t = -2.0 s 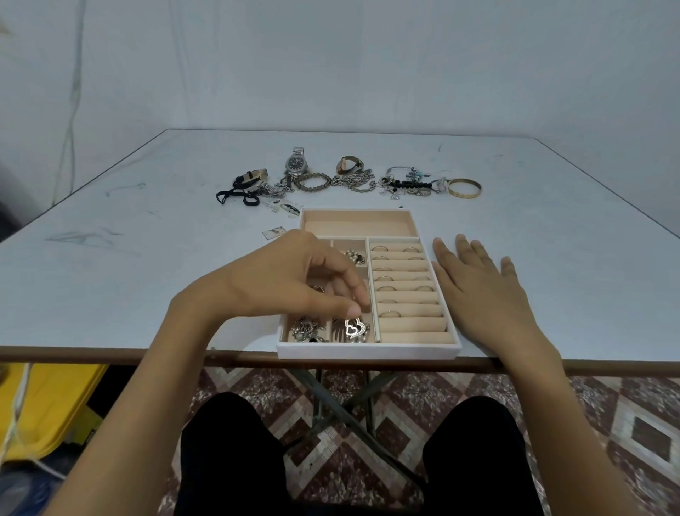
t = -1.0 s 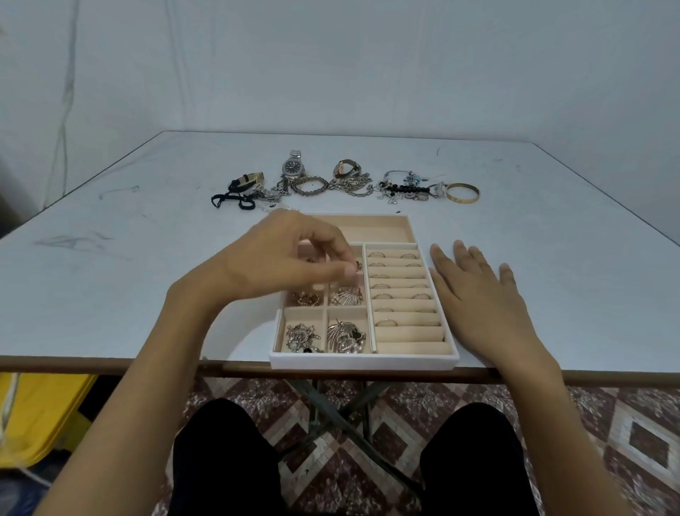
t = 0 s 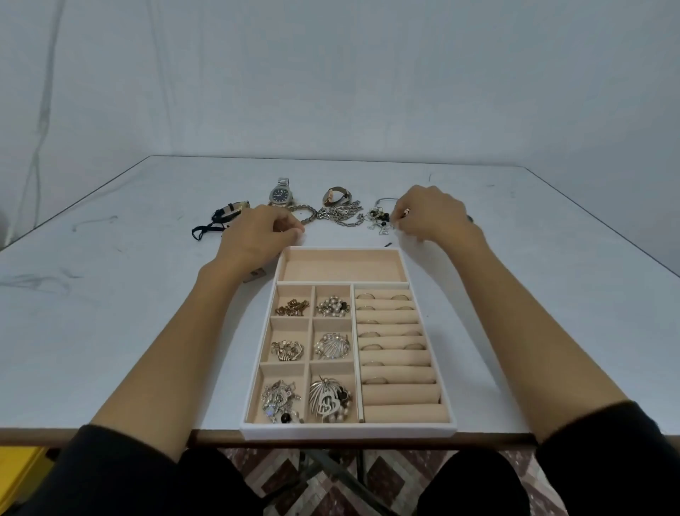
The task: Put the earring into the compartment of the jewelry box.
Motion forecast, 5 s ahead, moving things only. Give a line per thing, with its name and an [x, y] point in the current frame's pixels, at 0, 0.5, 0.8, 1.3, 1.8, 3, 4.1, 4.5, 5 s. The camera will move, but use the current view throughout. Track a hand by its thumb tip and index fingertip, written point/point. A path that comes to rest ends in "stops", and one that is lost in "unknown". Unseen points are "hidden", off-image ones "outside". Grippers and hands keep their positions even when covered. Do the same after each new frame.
black bead dangle earring: [381, 229] [381, 229] [381, 229] [371, 229] [372, 231] [322, 212] [288, 285] [299, 301] [299, 305]
gold drop earring: hidden hidden [386, 215] [389, 219] [389, 220] [370, 208] [335, 248] [334, 251] [335, 255]
left hand: [303, 233]/[307, 232] [308, 228]/[311, 233] [330, 223]/[332, 227] [365, 222]/[371, 216] [352, 217]/[355, 222] [312, 193]/[319, 194] [293, 263]/[296, 267] [298, 284]/[300, 282] [295, 291]/[303, 282]
right hand: [406, 222]/[393, 224] [394, 219]/[381, 219] [383, 219]/[381, 221] [395, 224]/[382, 220] [395, 223]/[379, 219] [371, 189]/[367, 187] [330, 228]/[325, 224] [327, 233]/[322, 229] [327, 237]/[322, 234]

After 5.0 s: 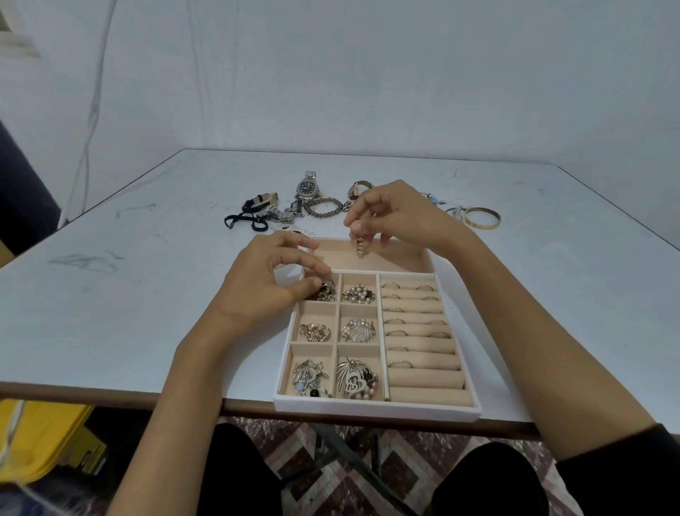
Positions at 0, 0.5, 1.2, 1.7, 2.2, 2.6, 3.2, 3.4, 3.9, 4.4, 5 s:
gold drop earring: [360, 246] [360, 247] [359, 247] [361, 252] [354, 289] [355, 288] [353, 291] stops
left hand: [322, 278]/[330, 270] [325, 283]/[334, 271] [330, 281]/[330, 272] [287, 273]/[291, 253] [293, 276]/[289, 250] [294, 279]/[290, 251] [291, 281]/[290, 250] [290, 281]/[290, 250] [290, 282]/[291, 250] [295, 270]/[292, 253] [350, 213]/[358, 215]
right hand: [353, 227]/[349, 225] [352, 229]/[348, 226] [353, 231]/[349, 228] [355, 236]/[348, 230] [350, 280]/[345, 275] [351, 281]/[346, 282] [348, 286]/[344, 280] [351, 284]/[348, 282] [348, 290]/[349, 287] [358, 232]/[364, 240] [448, 224]/[433, 221]

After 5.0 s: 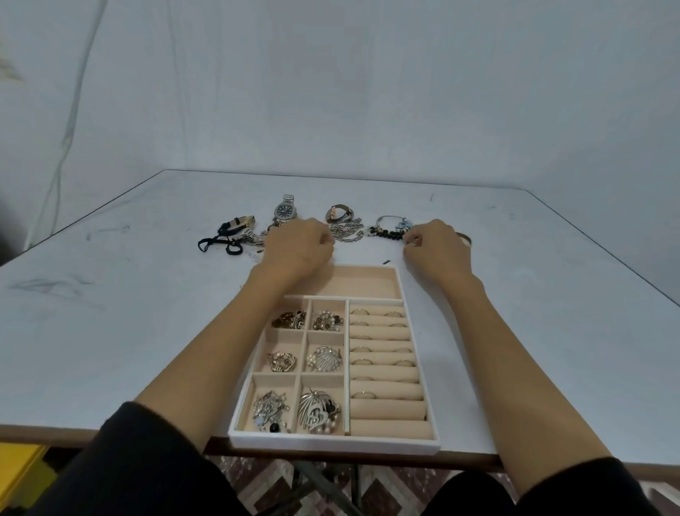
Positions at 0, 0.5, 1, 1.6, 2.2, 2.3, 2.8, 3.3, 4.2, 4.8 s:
metal hoop earring: hidden hidden hidden [362, 243] [283, 320] [282, 333] [279, 354] stops
white flower earring: hidden hidden [365, 229] [299, 218] [278, 227] [277, 230] [279, 230] [280, 230] [292, 227] [299, 247]
left hand: [324, 238]/[333, 238] [362, 230]/[367, 228] [364, 209]/[361, 213] [288, 215]/[289, 224] [268, 217]/[270, 225] [268, 217]/[269, 225] [269, 219]/[271, 227] [271, 222]/[272, 229] [279, 224]/[280, 230] [291, 243]/[294, 244]
right hand: [421, 249]/[406, 245] [412, 252]/[406, 253] [413, 253]/[408, 254] [362, 243]/[362, 243] [289, 325]/[268, 316] [286, 339]/[266, 328] [276, 364]/[265, 348] [275, 365]/[269, 348] [397, 292]/[394, 255] [414, 324]/[405, 293]

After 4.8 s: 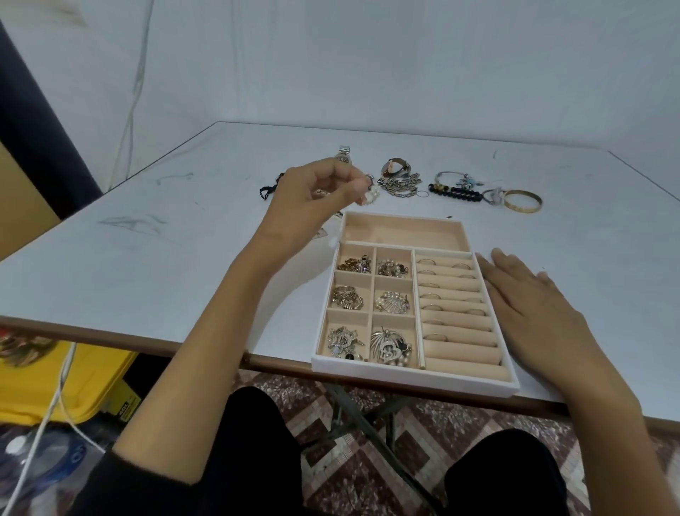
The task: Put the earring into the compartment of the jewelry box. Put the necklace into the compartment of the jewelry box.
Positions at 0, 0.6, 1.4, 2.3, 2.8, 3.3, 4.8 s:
white flower earring: [369, 193] [346, 338] [344, 344] [340, 349] stops
left hand: [363, 187]/[366, 188] [365, 322]/[368, 318] [370, 330]/[358, 314] [328, 189]/[357, 184] [325, 183]/[335, 181] [347, 177]/[356, 175] [392, 199]/[400, 189]
right hand: [482, 278]/[471, 248] [481, 278]/[469, 249] [481, 280]/[470, 249] [483, 278]/[470, 247] [488, 277]/[469, 246] [463, 196]/[448, 196] [492, 199]/[470, 184]

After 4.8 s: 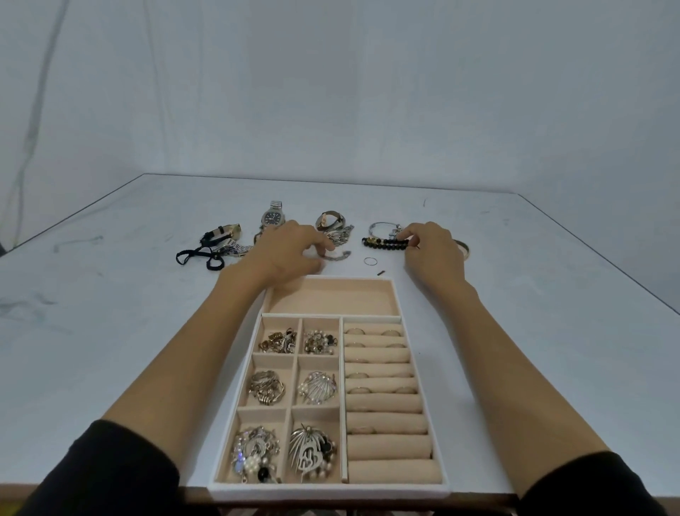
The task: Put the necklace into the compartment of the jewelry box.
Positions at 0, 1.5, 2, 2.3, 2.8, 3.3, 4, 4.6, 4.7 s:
silver link chain necklace: [338, 245] [321, 245] [314, 230] [318, 227] [311, 224] [298, 208] [297, 205] [311, 211] [311, 212]
left hand: [324, 256]/[333, 244] [323, 213]/[333, 223] [319, 217]/[334, 221] [320, 220]/[336, 222] [320, 218]/[336, 223] [312, 207]/[329, 208] [311, 212]/[329, 210] [321, 222]/[337, 227] [321, 224]/[337, 227]
right hand: [422, 250]/[401, 235] [333, 200]/[332, 221] [332, 152]/[327, 173] [342, 150]/[329, 169] [312, 160]/[300, 174] [297, 132]/[283, 139] [302, 128]/[290, 138] [319, 133]/[306, 141] [321, 133]/[308, 142]

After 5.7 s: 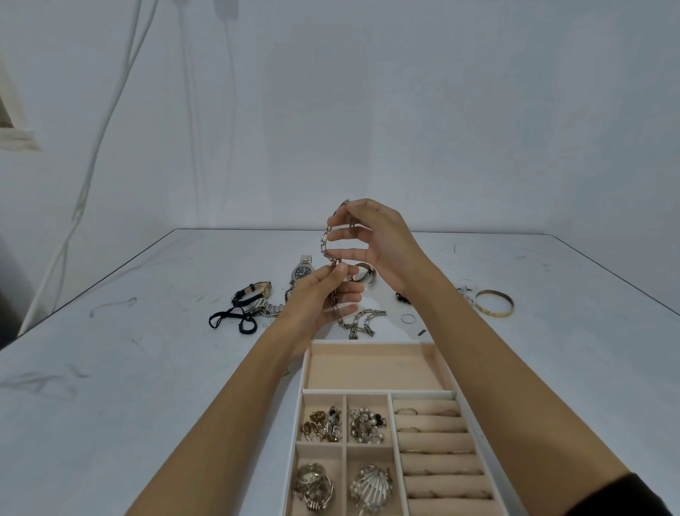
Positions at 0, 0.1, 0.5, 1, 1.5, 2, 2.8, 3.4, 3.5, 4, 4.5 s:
silver link chain necklace: [335, 268] [336, 268] [346, 270] [357, 274] [354, 275] [356, 285] [347, 288] [348, 274] [351, 272] [350, 266] [343, 275]
left hand: [346, 265]/[361, 273] [348, 265]/[360, 273] [356, 273]/[360, 272] [351, 278]/[359, 271] [353, 277]/[352, 268] [356, 279]/[344, 269] [342, 283]/[338, 266] [353, 283]/[353, 267] [355, 289]/[357, 268] [346, 276]/[358, 273] [337, 264]/[349, 264]
right hand: [347, 209]/[336, 219] [349, 206]/[338, 216] [357, 205]/[347, 214] [372, 214]/[362, 220] [358, 225]/[351, 229] [364, 250]/[360, 251] [350, 271]/[352, 265] [358, 243]/[375, 231] [362, 232]/[381, 226] [362, 225]/[379, 219] [356, 276]/[371, 267]

